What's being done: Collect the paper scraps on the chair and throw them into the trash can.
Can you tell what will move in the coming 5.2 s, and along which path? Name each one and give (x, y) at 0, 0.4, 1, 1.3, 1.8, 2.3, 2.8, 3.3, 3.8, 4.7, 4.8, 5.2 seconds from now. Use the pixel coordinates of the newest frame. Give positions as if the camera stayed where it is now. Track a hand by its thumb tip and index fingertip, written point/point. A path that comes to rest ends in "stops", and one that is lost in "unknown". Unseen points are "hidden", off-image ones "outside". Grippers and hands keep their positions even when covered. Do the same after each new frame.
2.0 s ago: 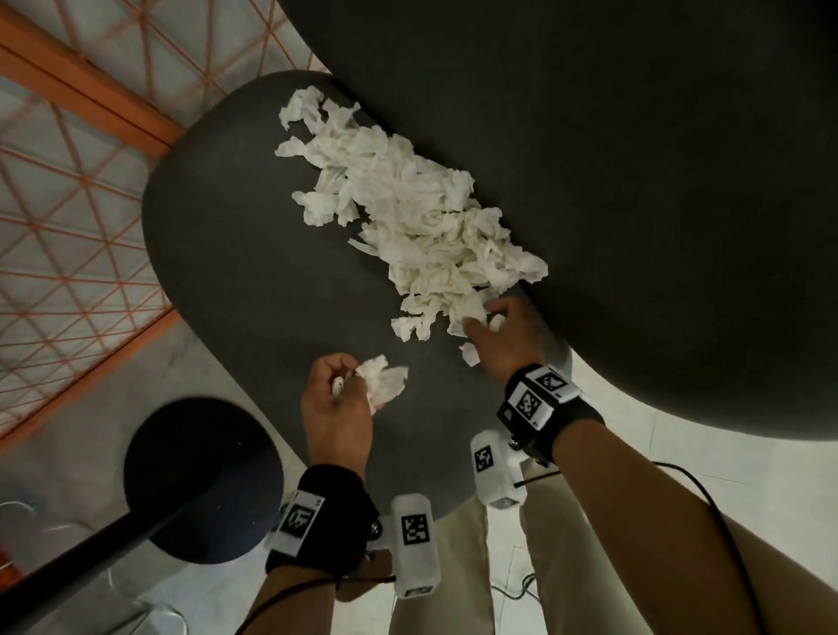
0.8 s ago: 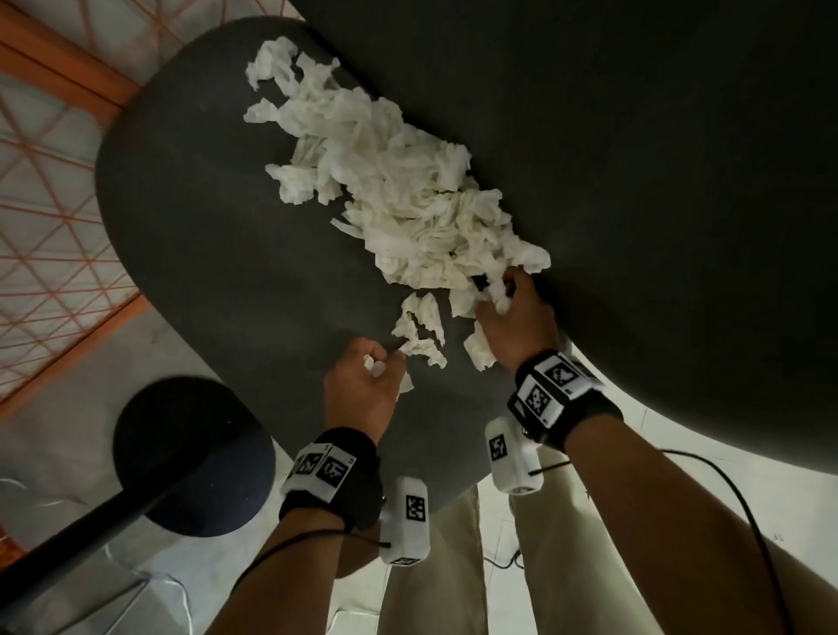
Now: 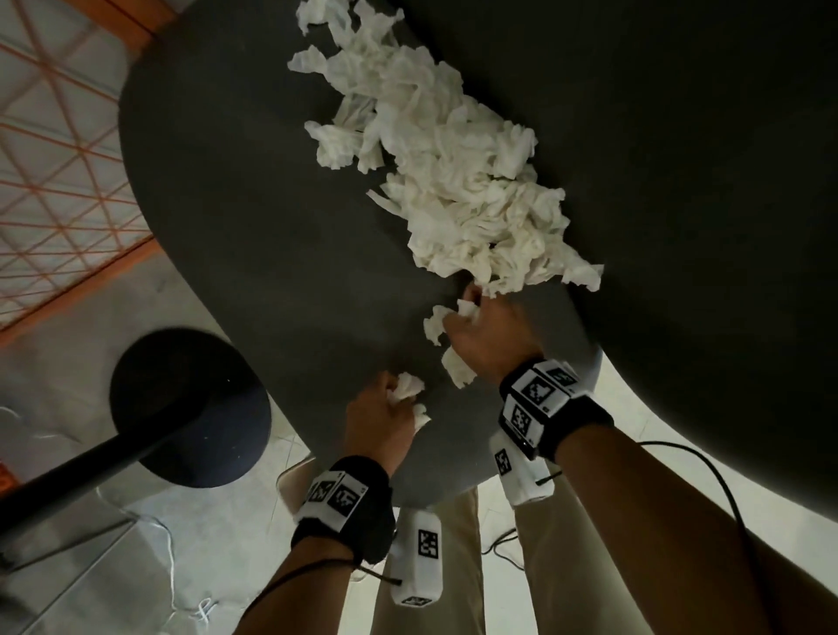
bunch of white paper scraps: (409, 395) (395, 377) (490, 300) (522, 297) (442, 332) (367, 394) (358, 480) (365, 539) (403, 618) (327, 545) (325, 535) hidden
bunch of white paper scraps: (453, 340) (452, 354) (530, 417) (518, 414) (535, 429) (551, 346) (510, 418) (484, 427) (469, 514) (366, 537) (357, 528) hidden
left hand: (408, 402)/(409, 392) (399, 388)/(407, 368) (496, 303)/(507, 275) (528, 302)/(523, 265) (449, 313)/(447, 315) (387, 390)/(382, 388) (329, 443)/(340, 437) (374, 497)/(364, 496) (412, 617)/(414, 602) (339, 556)/(323, 538) (339, 547)/(319, 525) (334, 555)/(310, 532)
right hand: (445, 316)/(458, 313) (439, 340)/(454, 335) (522, 381)/(522, 379) (510, 380)/(516, 373) (531, 347)/(519, 368) (540, 352)/(543, 310) (509, 388)/(501, 386) (441, 409)/(445, 382) (465, 517)/(450, 542) (312, 537)/(337, 510) (314, 525)/(328, 507) (320, 523)/(327, 494)

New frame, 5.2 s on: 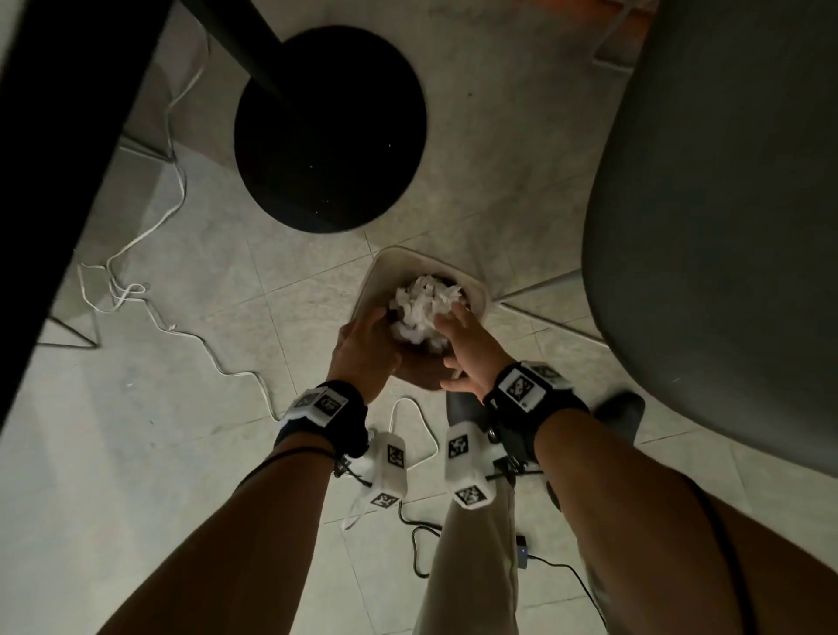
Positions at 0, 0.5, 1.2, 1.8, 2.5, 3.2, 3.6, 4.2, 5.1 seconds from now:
left hand: (397, 360)/(390, 318) (501, 480)/(521, 464) outside outside outside outside outside outside outside
right hand: (434, 315)/(447, 305) (625, 437)/(592, 416) outside outside outside outside outside outside outside

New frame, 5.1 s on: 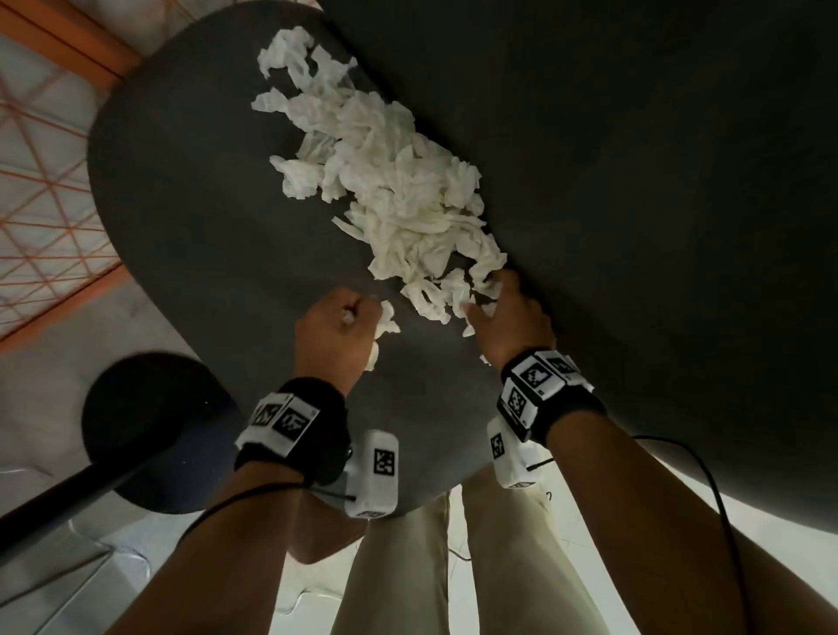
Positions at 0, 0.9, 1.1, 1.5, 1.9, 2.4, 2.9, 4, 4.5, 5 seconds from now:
bunch of white paper scraps: (378, 329) (403, 331) (451, 330) (421, 349) (388, 365) (368, 403) (370, 312) (401, 306) (370, 385) (375, 441)
bunch of white paper scraps: (477, 318) (495, 348) (507, 344) (501, 372) (476, 349) (459, 311) (494, 366) (502, 390) (482, 393) (417, 375)
left hand: (372, 297)/(372, 314) (406, 339)/(407, 328) (471, 346)/(456, 314) (441, 365)/(431, 358) (391, 373)/(412, 351) (371, 389)/(356, 388) (391, 305)/(382, 306) (414, 289)/(415, 312) (373, 397)/(364, 373) (346, 433)/(363, 429)
right hand: (464, 303)/(497, 273) (506, 350)/(488, 341) (491, 327)/(486, 345) (487, 329)/(492, 346) (473, 310)/(449, 281) (432, 258)/(440, 275) (496, 357)/(495, 350) (483, 368)/(486, 354) (475, 349)/(469, 365) (406, 338)/(384, 321)

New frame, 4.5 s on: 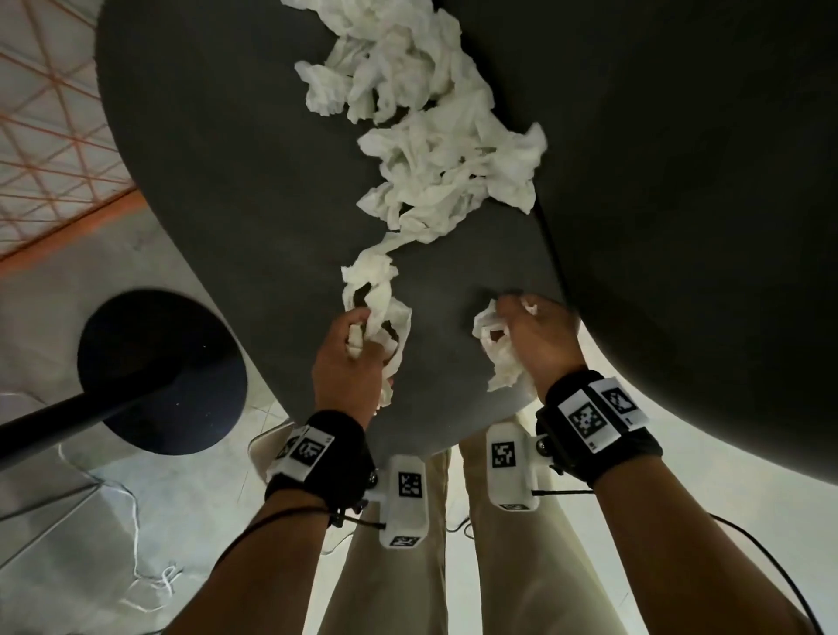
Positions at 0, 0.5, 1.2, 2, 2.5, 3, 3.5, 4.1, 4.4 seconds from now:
bunch of white paper scraps: (380, 327) (376, 386) (336, 410) (378, 329) (417, 267) (437, 300) (367, 368) (314, 402) (284, 411)
bunch of white paper scraps: (499, 346) (432, 319) (354, 272) (487, 315) (506, 325) (504, 321) (453, 319) (413, 311) (412, 334)
left hand: (382, 338)/(375, 312) (350, 371)/(368, 370) (344, 401)/(331, 408) (383, 305)/(384, 303) (442, 254)/(427, 262) (428, 303)/(425, 323) (354, 349)/(348, 339) (318, 371)/(309, 353) (283, 366)/(308, 405)
right hand: (498, 298)/(488, 314) (424, 278)/(403, 258) (343, 288)/(355, 280) (484, 281)/(493, 286) (492, 289)/(495, 268) (477, 250)/(473, 262) (451, 292)/(435, 275) (369, 301)/(377, 286) (409, 331)/(377, 321)

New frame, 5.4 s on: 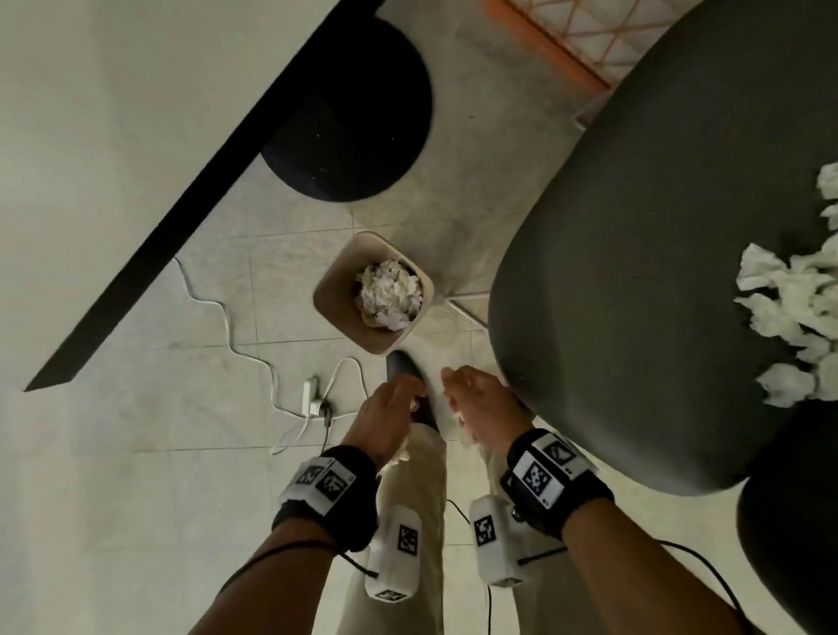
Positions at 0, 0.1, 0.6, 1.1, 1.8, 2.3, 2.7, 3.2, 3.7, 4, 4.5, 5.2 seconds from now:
bunch of white paper scraps: (401, 445) (389, 413) (350, 303) (348, 294) hidden hidden hidden hidden hidden hidden hidden hidden
bunch of white paper scraps: (457, 412) (433, 408) (386, 302) (382, 297) hidden hidden hidden hidden hidden hidden hidden hidden
bunch of white paper scraps: hidden hidden hidden hidden hidden hidden (794, 269) (772, 274) (785, 265) (834, 269) outside (824, 255)
bunch of white paper scraps: (786, 384) (786, 384) (786, 384) (786, 384) (786, 384) (786, 384) (790, 375) (784, 362) (779, 350) (784, 355) (782, 344) (780, 406)
left hand: (412, 383)/(429, 399) (389, 370)/(400, 367) (362, 312)/(354, 296) (364, 309)/(344, 273) (542, 334)/(561, 318) (770, 315)/(781, 304) (795, 279)/(800, 256) (767, 255)/(762, 258) (763, 237)/(785, 237) outside outside outside/(808, 239)
right hand: (444, 370)/(443, 398) (420, 370)/(416, 371) (381, 313)/(376, 279) (371, 307)/(386, 263) (592, 361)/(593, 336) (781, 391)/(803, 367) (794, 388)/(807, 361) outside/(805, 332) (798, 328)/(782, 339) (789, 327)/(783, 350) (798, 325)/(784, 334) (829, 389)/outside

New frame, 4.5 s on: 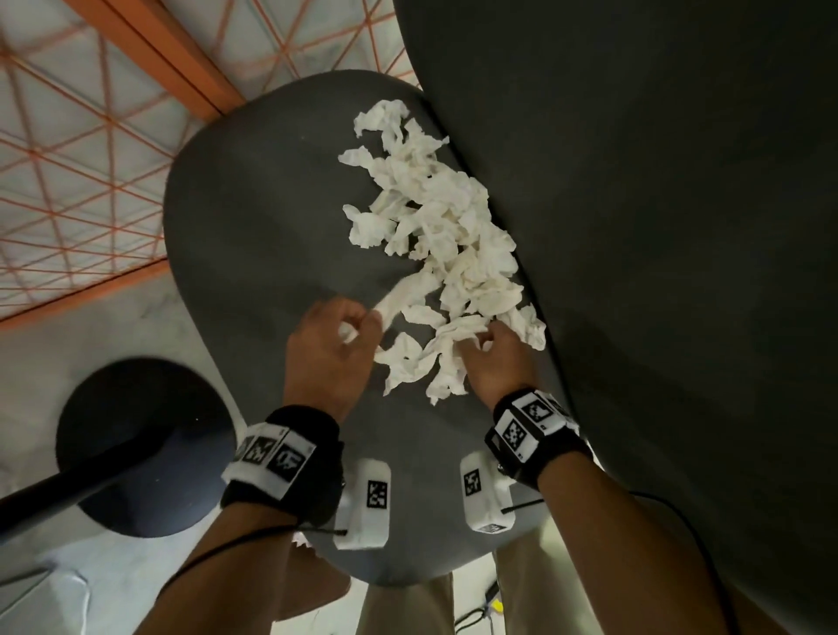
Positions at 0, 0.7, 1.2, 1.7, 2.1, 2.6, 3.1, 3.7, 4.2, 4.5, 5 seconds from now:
bunch of white paper scraps: (373, 319) (414, 291) (361, 321) (442, 358) (463, 353) (512, 319) (486, 326) (407, 382) (371, 450) (390, 430) (423, 319)
bunch of white paper scraps: (479, 342) (513, 412) (496, 351) (514, 408) (518, 404) (511, 379) (524, 399) (484, 336) (463, 316) (475, 328) (532, 439)
left hand: (375, 310)/(369, 325) (438, 291)/(398, 285) (362, 312)/(353, 306) (449, 354)/(445, 341) (461, 348)/(463, 334) (505, 314)/(507, 293) (485, 345)/(489, 281) (413, 368)/(403, 372) (359, 445)/(359, 435) (377, 387)/(377, 395) (432, 267)/(411, 257)
right hand: (463, 338)/(470, 339) (520, 363)/(519, 355) (486, 346)/(521, 314) (514, 367)/(518, 384) (534, 395)/(535, 388) (514, 346)/(517, 348) (534, 379)/(533, 352) (456, 321)/(476, 305) (460, 272)/(470, 277) (482, 318)/(488, 325) (523, 389)/(528, 409)

